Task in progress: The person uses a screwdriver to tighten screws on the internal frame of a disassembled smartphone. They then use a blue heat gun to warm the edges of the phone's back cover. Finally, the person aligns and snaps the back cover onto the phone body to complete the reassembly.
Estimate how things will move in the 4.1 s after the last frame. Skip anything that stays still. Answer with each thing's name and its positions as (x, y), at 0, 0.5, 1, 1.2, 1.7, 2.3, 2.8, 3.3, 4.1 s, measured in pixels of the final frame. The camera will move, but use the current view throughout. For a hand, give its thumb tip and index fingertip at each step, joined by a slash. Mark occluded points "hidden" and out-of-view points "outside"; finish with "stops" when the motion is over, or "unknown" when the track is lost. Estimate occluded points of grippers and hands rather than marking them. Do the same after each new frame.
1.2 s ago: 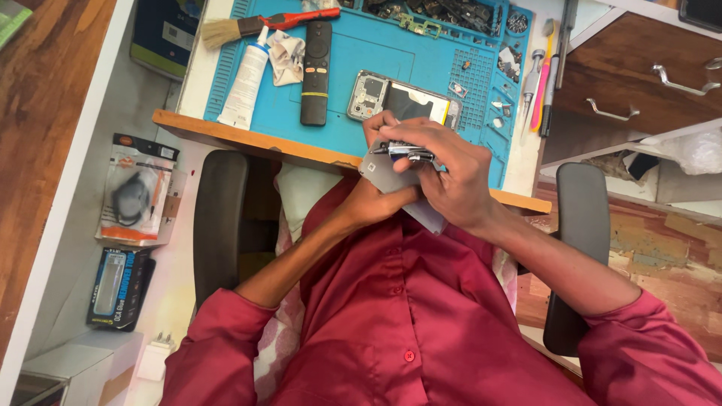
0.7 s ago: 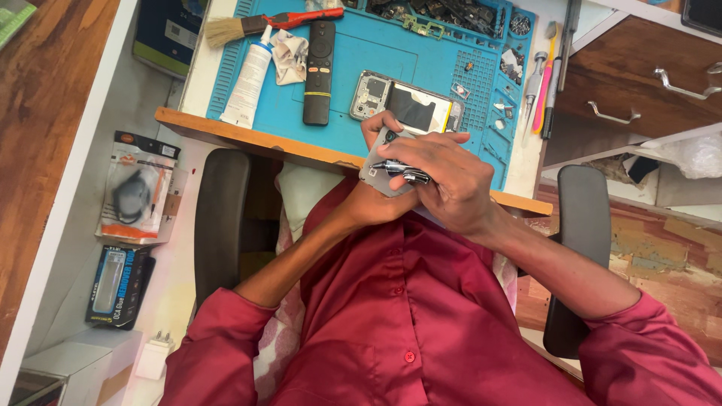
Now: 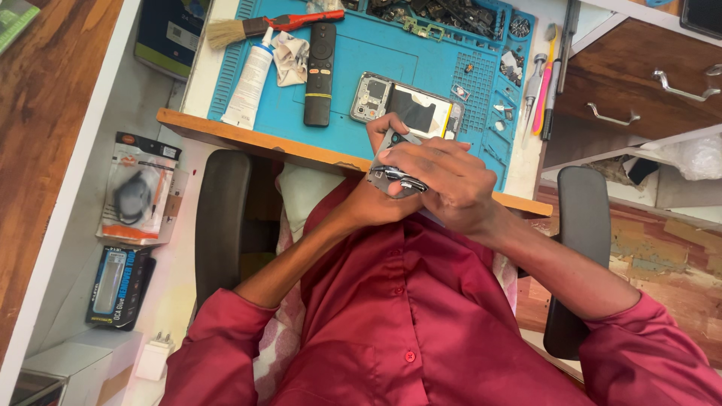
small black and silver glue tube: (404, 177) (403, 178) (414, 160) (415, 162) (406, 175) (417, 157) (423, 144) (466, 113) (475, 96)
left hand: (430, 196)/(430, 153) (428, 196)/(429, 164) (425, 194)/(426, 151) (429, 192)/(420, 125) (426, 195)/(409, 106) (430, 195)/(418, 112) (431, 197)/(415, 107) (429, 185)/(411, 116) (393, 128)/(437, 113)
right hand: (393, 181)/(391, 157) (398, 174)/(394, 152) (427, 158)/(405, 136) (431, 158)/(406, 136) (416, 164)/(396, 146) (434, 150)/(410, 128) (435, 144)/(415, 122) (455, 119)/(449, 94) (460, 93)/(463, 73)

